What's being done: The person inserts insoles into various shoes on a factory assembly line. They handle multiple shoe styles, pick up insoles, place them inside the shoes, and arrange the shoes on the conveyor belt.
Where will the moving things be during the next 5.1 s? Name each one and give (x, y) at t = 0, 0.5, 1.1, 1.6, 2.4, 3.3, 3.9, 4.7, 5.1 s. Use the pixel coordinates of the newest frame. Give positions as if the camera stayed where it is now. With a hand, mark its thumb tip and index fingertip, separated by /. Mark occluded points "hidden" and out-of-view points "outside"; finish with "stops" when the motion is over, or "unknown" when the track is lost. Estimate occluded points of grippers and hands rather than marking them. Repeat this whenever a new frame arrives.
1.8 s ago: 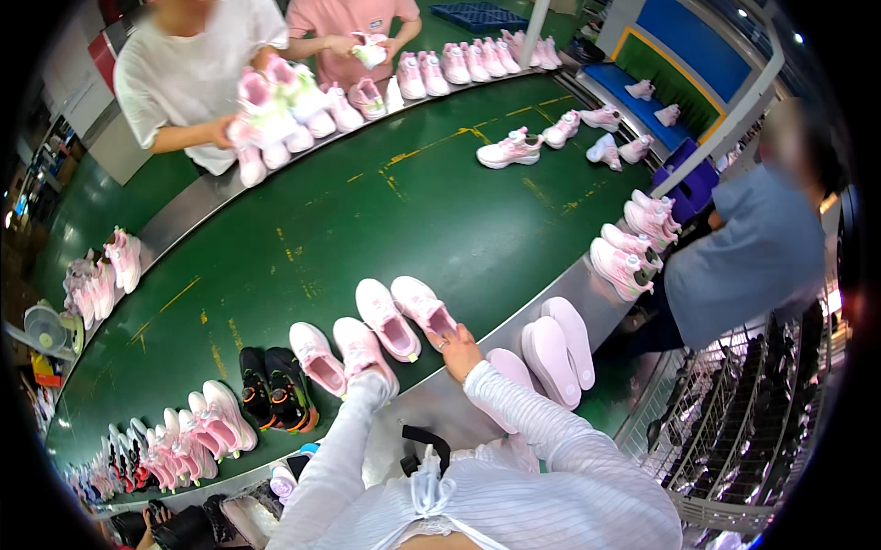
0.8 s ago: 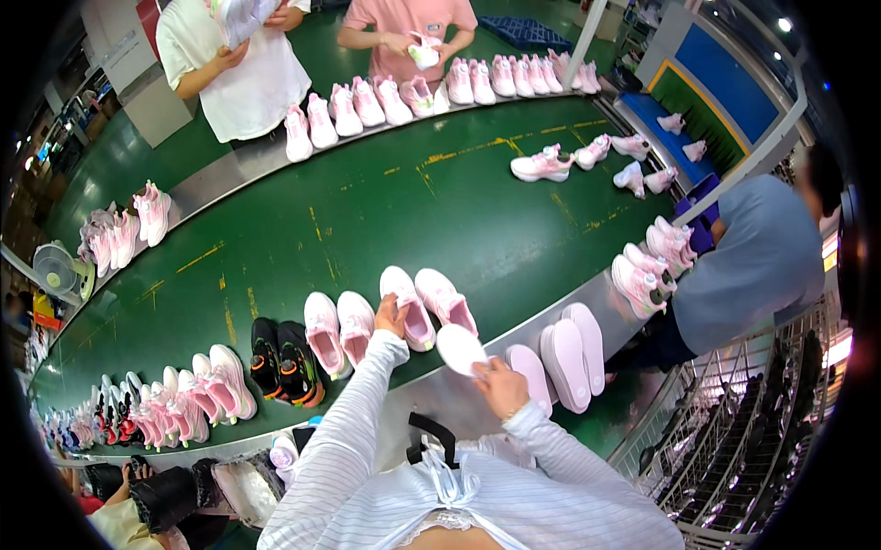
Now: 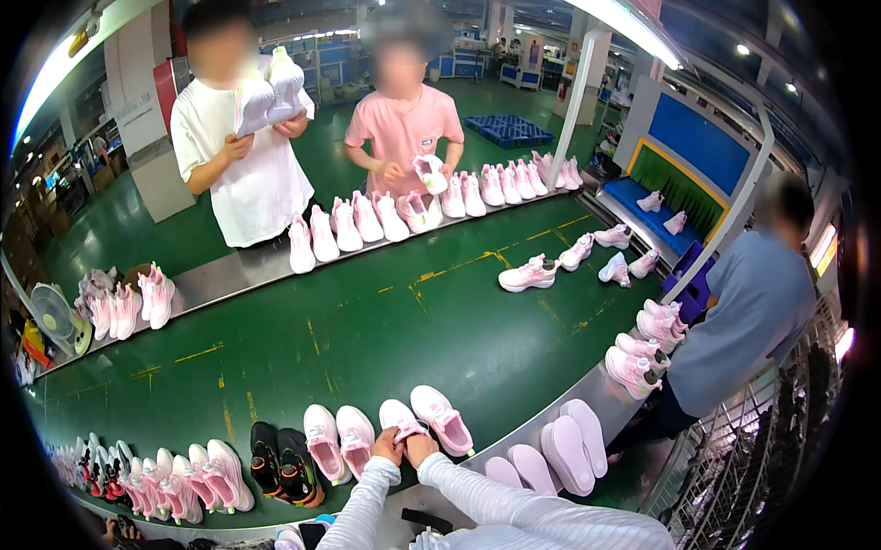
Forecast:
pink sneaker: (403, 428) (391, 430) (392, 430) (377, 437) (371, 444) (367, 438) stops
pink sneaker: (440, 419) (440, 419) (440, 419) (440, 419) (440, 419) (420, 434) (415, 428) (418, 428) (408, 434)
pale pink insole: (531, 469) (531, 469) (531, 469) (531, 469) (524, 461) (431, 442) hidden hidden hidden
pale pink insole: (502, 473) (502, 473) (502, 473) (502, 473) (502, 473) (502, 473) (502, 473) (521, 469) (525, 462)
left hand: (400, 441)/(395, 427) (386, 445)/(383, 431) (408, 448)/(403, 438) (394, 465)/(390, 458) (383, 468)/(379, 454) (414, 425)/(403, 415) (403, 446)/(398, 423) (429, 445)/(426, 439) (421, 458)/(418, 455)
right hand: (403, 443)/(407, 439) (386, 439)/(387, 434) (422, 474)/(424, 468) (407, 477)/(411, 476) (524, 484)/(538, 458) (432, 445)/(437, 446) (402, 434)/(400, 425) (516, 496)/(529, 467) (525, 490)/(533, 464)

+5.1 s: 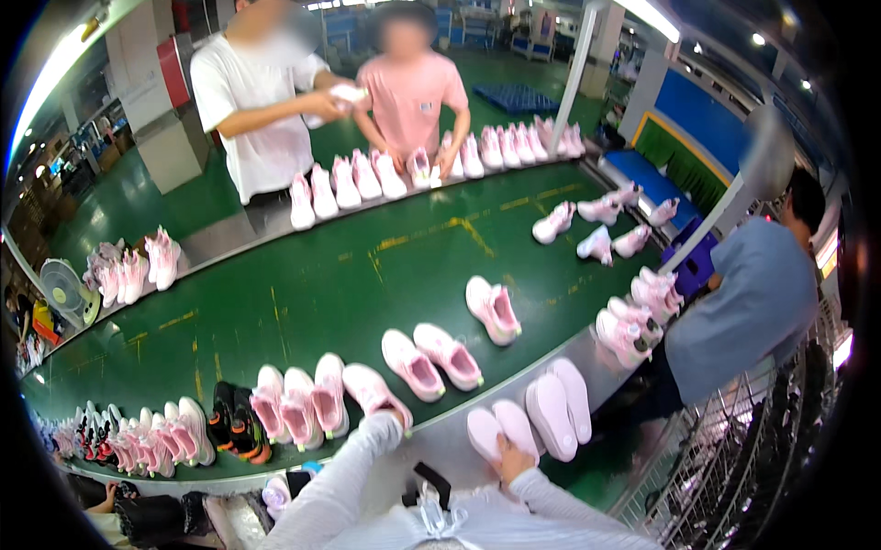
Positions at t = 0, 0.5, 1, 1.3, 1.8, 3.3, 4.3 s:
pink sneaker: (373, 395) (354, 373) (350, 386) (350, 386) (350, 386) (350, 386) (329, 392)
pink sneaker: (412, 364) (412, 364) (400, 367) (397, 365) (389, 372) (382, 389) (366, 388)
pale pink insole: (486, 433) (431, 383) (407, 375) hidden hidden hidden hidden
pale pink insole: (516, 428) (516, 428) (516, 428) (516, 428) (516, 428) (513, 418) (480, 390)
left hand: (388, 421)/(387, 418) (380, 399)/(375, 386) (403, 362)/(398, 376) (396, 380)/(393, 368) (399, 385)/(393, 369) (383, 385)/(378, 382) (328, 417)/(329, 420)
right hand: (488, 463)/(498, 437) (455, 397)/(457, 397) (422, 395)/(426, 396) (402, 383)/(403, 383) (395, 390)/(397, 381) (506, 439)/(521, 414) (491, 409)/(492, 404)

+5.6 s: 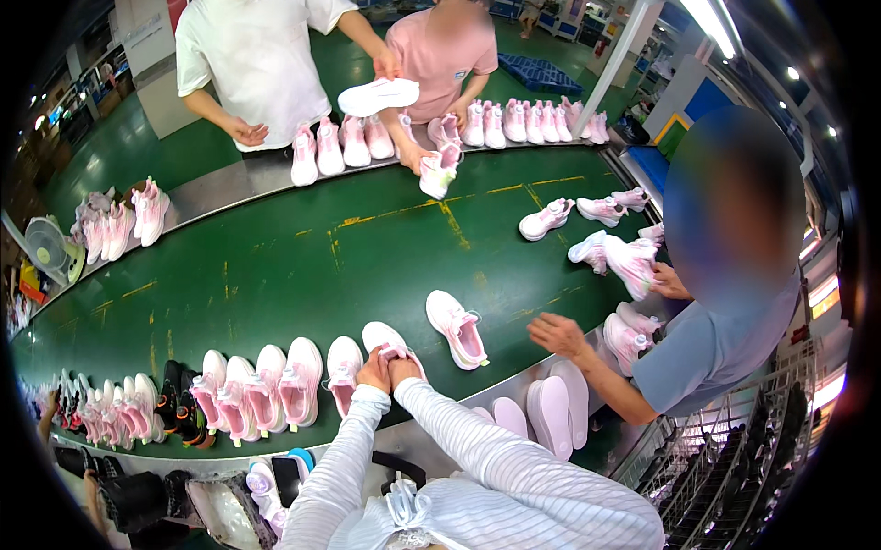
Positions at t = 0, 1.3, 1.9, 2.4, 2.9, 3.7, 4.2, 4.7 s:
pink sneaker: (391, 351) (382, 373) (368, 360) (353, 347) (356, 352) (363, 355) stops
pair of pink sneakers: hidden (545, 285) (545, 285) (545, 285) (540, 285) (492, 276) (532, 280) (535, 288)
left hand: (383, 357)/(379, 347) (385, 385)/(378, 376) (373, 368)/(369, 363) (332, 343)/(332, 343) (329, 355)/(335, 347) (357, 373)/(354, 375) (222, 514)/(225, 520) (243, 455)/(239, 450)
right hand: (389, 368)/(393, 365) (484, 410)/(483, 403) (541, 431)/(544, 422) (554, 430)/(557, 421) (561, 300)/(563, 295) (502, 279)/(503, 265) (539, 274)/(539, 277) (603, 379)/(609, 378)

